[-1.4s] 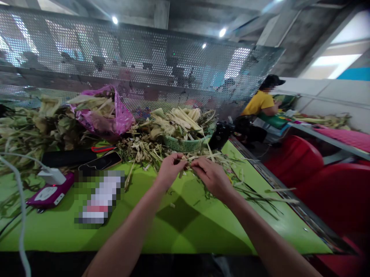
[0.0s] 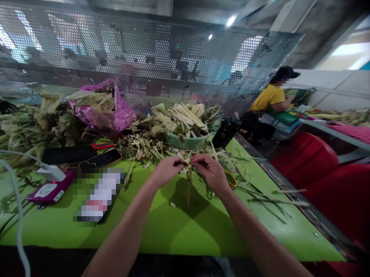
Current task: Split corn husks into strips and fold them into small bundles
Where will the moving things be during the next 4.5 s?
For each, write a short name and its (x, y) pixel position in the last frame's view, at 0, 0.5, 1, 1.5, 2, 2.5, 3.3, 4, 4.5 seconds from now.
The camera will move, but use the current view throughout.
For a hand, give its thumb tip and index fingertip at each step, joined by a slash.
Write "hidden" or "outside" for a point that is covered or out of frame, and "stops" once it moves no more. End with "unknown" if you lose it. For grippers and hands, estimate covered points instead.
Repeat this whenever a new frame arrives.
small folded corn husk bundle: (189, 168) (188, 169) (191, 173) (195, 177) (195, 174) (194, 173) stops
left hand: (183, 165)/(187, 167) (190, 161)/(187, 164) (192, 165)/(191, 168) (199, 176)/(196, 174) (200, 171)/(194, 169) (195, 169)/(190, 168) (192, 170)/(191, 167) (192, 168)/(197, 168) (189, 167)/(195, 166)
right hand: (194, 162)/(194, 162) (193, 165)/(191, 164) (196, 168)/(196, 167) (196, 167)/(197, 165) (199, 168)/(195, 165) (198, 169)/(197, 170) (196, 171)/(194, 168) (196, 169)/(196, 169) (201, 164)/(201, 162)

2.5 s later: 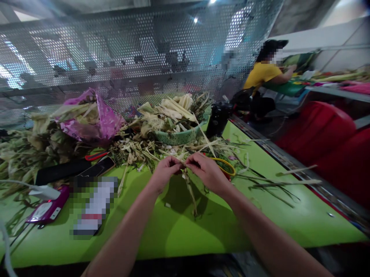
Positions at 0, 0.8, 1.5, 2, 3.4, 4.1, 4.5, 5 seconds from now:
left hand: (184, 165)/(180, 165) (182, 166)/(182, 163) (182, 164)/(187, 163) (179, 164)/(185, 162) (181, 160)/(177, 161) (177, 161)/(174, 161) (182, 163)/(179, 162) (187, 165)/(185, 165)
right hand: (188, 164)/(187, 166) (187, 167)/(185, 164) (185, 165)/(187, 164) (190, 159)/(190, 157) (185, 163)/(186, 165) (185, 164)/(187, 163) (186, 162)/(186, 163) (187, 161)/(183, 160)

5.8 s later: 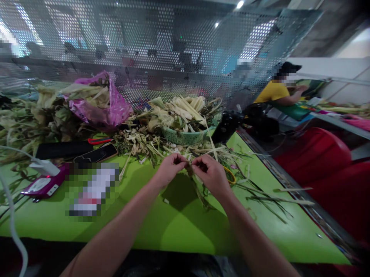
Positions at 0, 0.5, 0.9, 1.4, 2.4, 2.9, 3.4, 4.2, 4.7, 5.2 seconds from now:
small folded corn husk bundle: (190, 168) (189, 167) (190, 167) (189, 166) (191, 161) (190, 160) (188, 162) (193, 161) (193, 160) (195, 165)
left hand: (188, 164)/(186, 163) (186, 168)/(185, 164) (184, 164)/(189, 162) (184, 162)/(190, 162) (187, 158)/(184, 159) (189, 158)/(185, 158) (188, 157)/(184, 158) (197, 167)/(191, 165) (195, 163)/(192, 161) (198, 168)/(195, 166)
right hand: (194, 166)/(193, 166) (193, 168)/(187, 161) (192, 169)/(188, 160) (194, 165)/(188, 159) (200, 160)/(198, 160) (195, 161)/(194, 163) (193, 160)/(192, 165) (198, 159)/(198, 160) (202, 156)/(197, 155) (199, 158)/(201, 162)

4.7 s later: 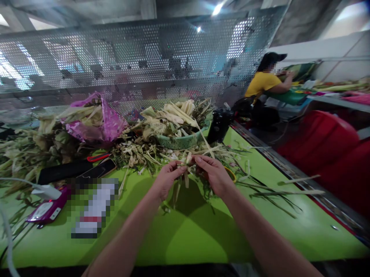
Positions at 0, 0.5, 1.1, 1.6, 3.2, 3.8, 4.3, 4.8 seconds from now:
small folded corn husk bundle: (187, 165) (189, 170) (188, 166) (187, 168) (182, 174) (176, 168) stops
scissors with red and yellow handles: (227, 174) (227, 174) (227, 174) (227, 174) (227, 174) (208, 170) (230, 169) (217, 177)
left hand: (188, 167)/(186, 166) (193, 172)/(190, 170) (190, 168)/(187, 169) (185, 166)/(187, 167) (186, 172)/(186, 169) (180, 162)/(177, 164) (177, 167)/(178, 159) (177, 164)/(175, 157)
right hand: (195, 159)/(191, 159) (192, 162)/(195, 165) (190, 164)/(191, 161) (192, 167)/(190, 162) (186, 172)/(185, 171) (223, 181)/(213, 167) (224, 177)/(222, 164) (217, 190)/(215, 172)

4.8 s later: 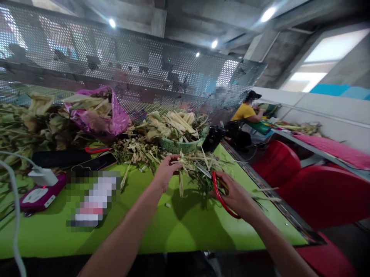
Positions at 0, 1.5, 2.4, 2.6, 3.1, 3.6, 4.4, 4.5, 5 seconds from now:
scissors with red and yellow handles: (214, 179) (213, 177) (210, 177) (207, 177) stops
left hand: (183, 164)/(181, 158) (186, 168)/(184, 162) (188, 167)/(184, 164) (188, 168)/(186, 164) (188, 168)/(185, 164) (189, 165)/(185, 162) (189, 165)/(186, 166) stops
right hand: (212, 190)/(212, 175) (207, 182)/(206, 174) (209, 187)/(208, 173) stops

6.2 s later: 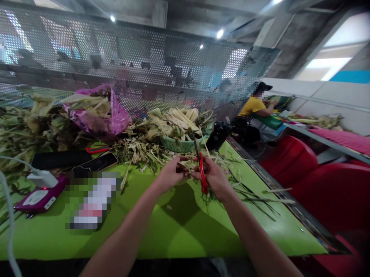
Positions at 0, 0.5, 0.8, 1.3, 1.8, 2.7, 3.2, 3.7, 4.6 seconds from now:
small folded corn husk bundle: (186, 167) (191, 154) (182, 156) (183, 159) (161, 147) (162, 145) (162, 145) (162, 145) (164, 148)
scissors with red and yellow handles: (201, 160) (212, 153) (200, 157) (205, 158) (194, 163) (190, 168) (190, 168) (190, 169) (198, 160)
left hand: (190, 175)/(190, 161) (181, 155)/(181, 153) (185, 156)/(184, 159) (188, 163)/(188, 164) (165, 147)/(165, 151) (166, 147)/(167, 152) (165, 147)/(167, 152) (166, 147)/(167, 152) (163, 148)/(164, 151)
right hand: (191, 172)/(194, 159) (199, 154)/(206, 148) (188, 163)/(195, 153) (193, 162)/(197, 154) (190, 170)/(185, 162) (187, 171)/(184, 173) (188, 172)/(183, 174) (187, 172)/(184, 175) (196, 167)/(190, 161)

